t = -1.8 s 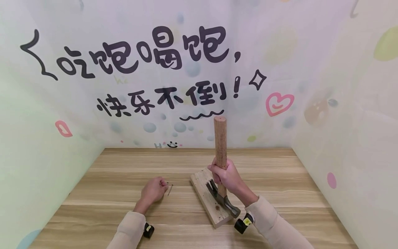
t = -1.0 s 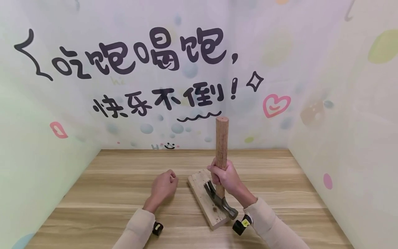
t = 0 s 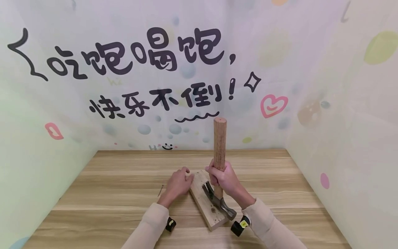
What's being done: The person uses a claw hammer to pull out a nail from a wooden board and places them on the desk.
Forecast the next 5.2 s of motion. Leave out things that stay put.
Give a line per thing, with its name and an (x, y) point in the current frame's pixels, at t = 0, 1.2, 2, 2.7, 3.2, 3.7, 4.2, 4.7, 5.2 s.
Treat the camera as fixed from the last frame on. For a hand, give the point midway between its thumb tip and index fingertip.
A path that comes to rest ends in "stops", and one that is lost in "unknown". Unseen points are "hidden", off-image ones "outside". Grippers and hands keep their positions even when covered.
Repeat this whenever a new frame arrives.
claw hammer with wooden handle: (219, 172) (212, 168) (198, 165) (198, 162) (199, 163) (199, 162) (199, 162) (202, 163) (203, 164)
right hand: (208, 171) (201, 166) (187, 163) (189, 158) (189, 159) (188, 159) (188, 158) (191, 159) (193, 160)

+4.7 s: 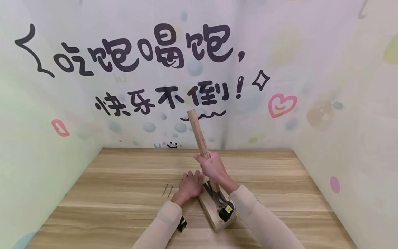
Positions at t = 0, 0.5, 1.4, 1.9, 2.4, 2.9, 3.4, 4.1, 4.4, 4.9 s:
claw hammer with wooden handle: (208, 163) (209, 164) (213, 166) (215, 168) (218, 168) (221, 169) (228, 164) (229, 165) (229, 166) (227, 170)
left hand: (201, 175) (201, 176) (201, 175) (201, 175) (201, 174) (201, 173) (197, 174) (212, 190) (210, 189) (204, 185)
right hand: (197, 159) (199, 160) (202, 163) (204, 166) (207, 165) (210, 165) (217, 162) (218, 162) (218, 164) (216, 168)

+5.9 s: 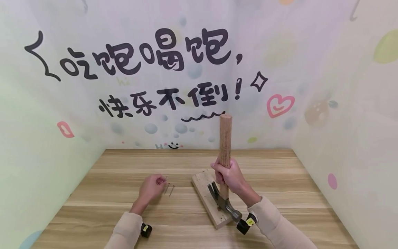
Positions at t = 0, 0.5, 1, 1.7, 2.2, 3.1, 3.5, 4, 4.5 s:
claw hammer with wooden handle: (225, 171) (225, 171) (225, 172) (227, 171) (229, 171) (251, 173) (255, 176) (257, 176) (253, 180)
thin metal nail: (165, 179) (163, 185) (164, 187) hidden hidden (163, 188) stops
left hand: (166, 183) (164, 187) (164, 187) (169, 182) (194, 172) (206, 173) stops
right hand: (214, 169) (214, 169) (214, 171) (216, 171) (218, 171) (241, 169) (246, 169) stops

